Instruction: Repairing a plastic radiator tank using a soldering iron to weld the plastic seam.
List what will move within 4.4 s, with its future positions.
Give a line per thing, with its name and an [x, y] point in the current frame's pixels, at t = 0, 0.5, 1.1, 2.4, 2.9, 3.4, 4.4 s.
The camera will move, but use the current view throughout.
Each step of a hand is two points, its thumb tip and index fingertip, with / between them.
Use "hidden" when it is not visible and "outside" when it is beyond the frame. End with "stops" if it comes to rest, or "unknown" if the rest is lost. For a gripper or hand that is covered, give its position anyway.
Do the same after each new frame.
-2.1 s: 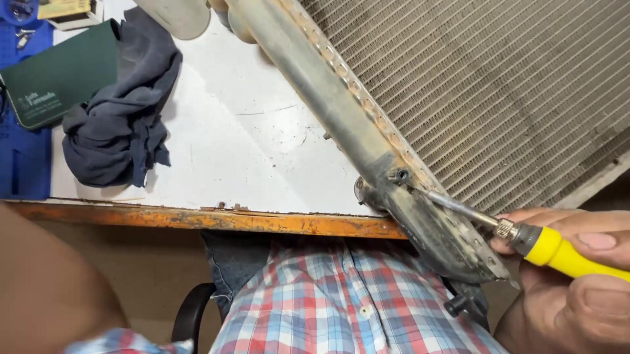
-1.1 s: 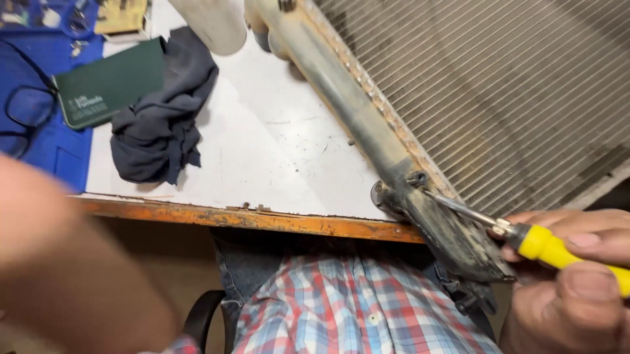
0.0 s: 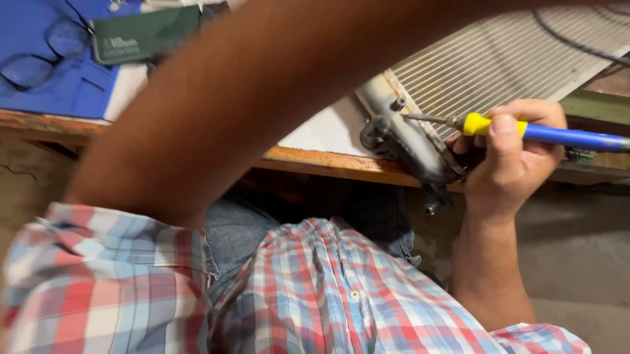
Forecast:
yellow and blue soldering iron: [484, 126] [496, 140] [487, 136] [481, 145] [481, 147] stops
left hand: [289, 114]/[278, 94] [408, 77]/[407, 36] [404, 124]/[409, 75] [422, 59]/[434, 62] [424, 64]/[432, 60] stops
right hand: [502, 114]/[501, 117] [517, 136]/[516, 138] [506, 135]/[513, 141] [503, 145]/[505, 149] [506, 147]/[507, 147] stops

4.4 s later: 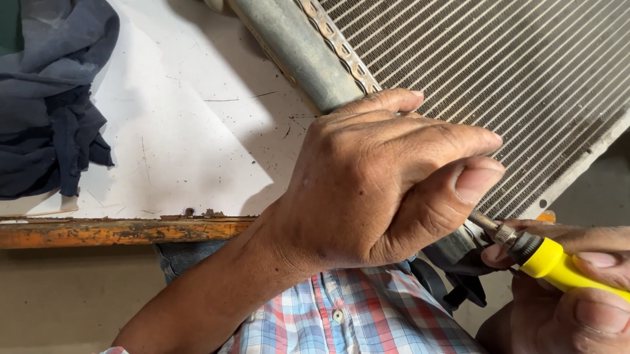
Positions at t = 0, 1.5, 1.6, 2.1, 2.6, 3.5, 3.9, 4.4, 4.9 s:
right hand: [610, 293]/[592, 263] [604, 294]/[583, 262] [606, 293]/[584, 262] [607, 297]/[586, 265] [597, 293]/[577, 262] [597, 293]/[573, 264] [603, 295]/[579, 265] [591, 294]/[568, 264] [596, 296]/[571, 266]

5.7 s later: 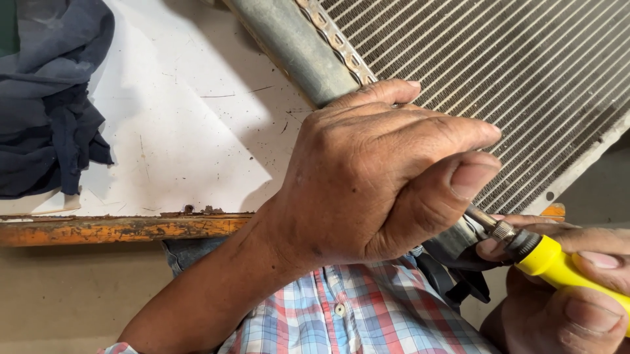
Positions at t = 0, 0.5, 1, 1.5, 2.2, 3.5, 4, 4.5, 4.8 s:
right hand: [612, 296]/[585, 263] [623, 297]/[591, 263] [614, 296]/[584, 262] [607, 296]/[575, 262] [603, 296]/[571, 265] [602, 296]/[571, 265] [599, 296]/[565, 264] [599, 296]/[565, 264] [596, 291]/[563, 260]

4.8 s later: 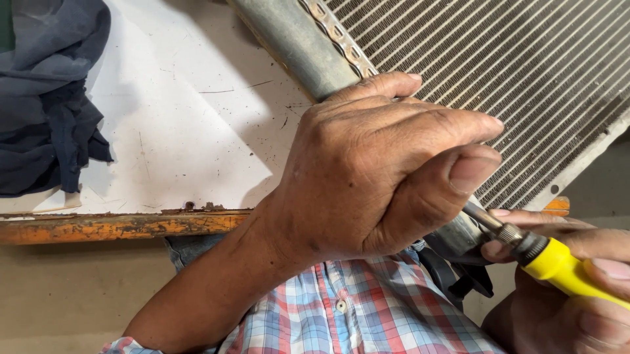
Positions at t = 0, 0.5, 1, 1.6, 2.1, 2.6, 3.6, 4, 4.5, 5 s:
yellow and blue soldering iron: [557, 265] [574, 275] [572, 262] [570, 267] [562, 261] [559, 259] stops
right hand: [603, 286]/[569, 255] [611, 299]/[585, 268] [611, 289]/[567, 250] [605, 289]/[562, 250] [607, 290]/[566, 249] [607, 283]/[564, 243] [610, 289]/[570, 247] [612, 285]/[571, 243] [609, 283]/[568, 241] [602, 282]/[566, 240]

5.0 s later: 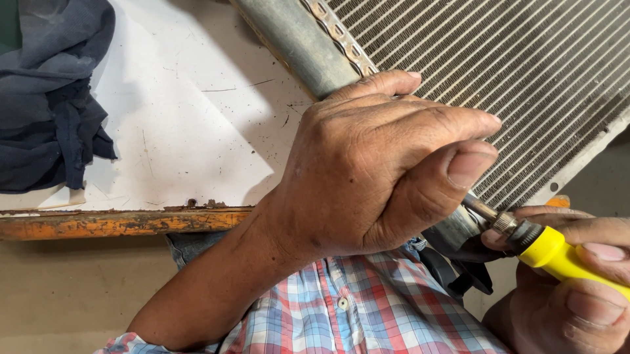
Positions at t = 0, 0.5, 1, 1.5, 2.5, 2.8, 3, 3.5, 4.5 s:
yellow and blue soldering iron: [552, 253] [552, 252] [551, 253] [552, 255] [556, 255] [551, 262] [553, 264] [549, 267] [553, 260]
right hand: [598, 276]/[564, 236] [596, 283]/[561, 240] [598, 279]/[563, 237] [602, 286]/[565, 243] [595, 284]/[559, 249] [592, 290]/[562, 255] [589, 289]/[559, 255] [581, 289]/[561, 256] [592, 259]/[576, 239]

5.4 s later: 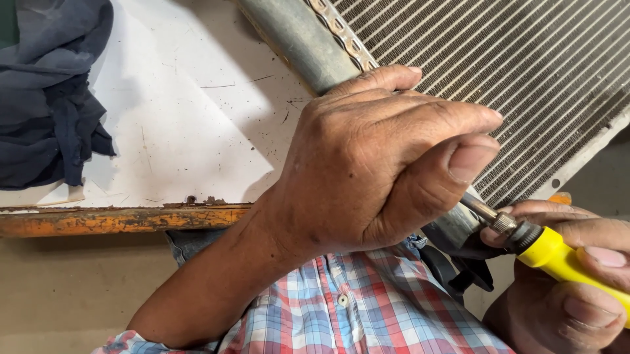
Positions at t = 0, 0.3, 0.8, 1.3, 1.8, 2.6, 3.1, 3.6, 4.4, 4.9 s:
yellow and blue soldering iron: [551, 252] [565, 240] [583, 198] [581, 198] [581, 199] [558, 247] [555, 248] stops
right hand: [601, 241]/[594, 228] [601, 237]/[598, 225] [629, 208]/[603, 177] [627, 213]/[599, 180] [627, 214]/[596, 181] [598, 263]/[573, 218] [585, 266]/[569, 221] [571, 269]/[560, 223] [557, 280]/[554, 236] [548, 285]/[547, 242]

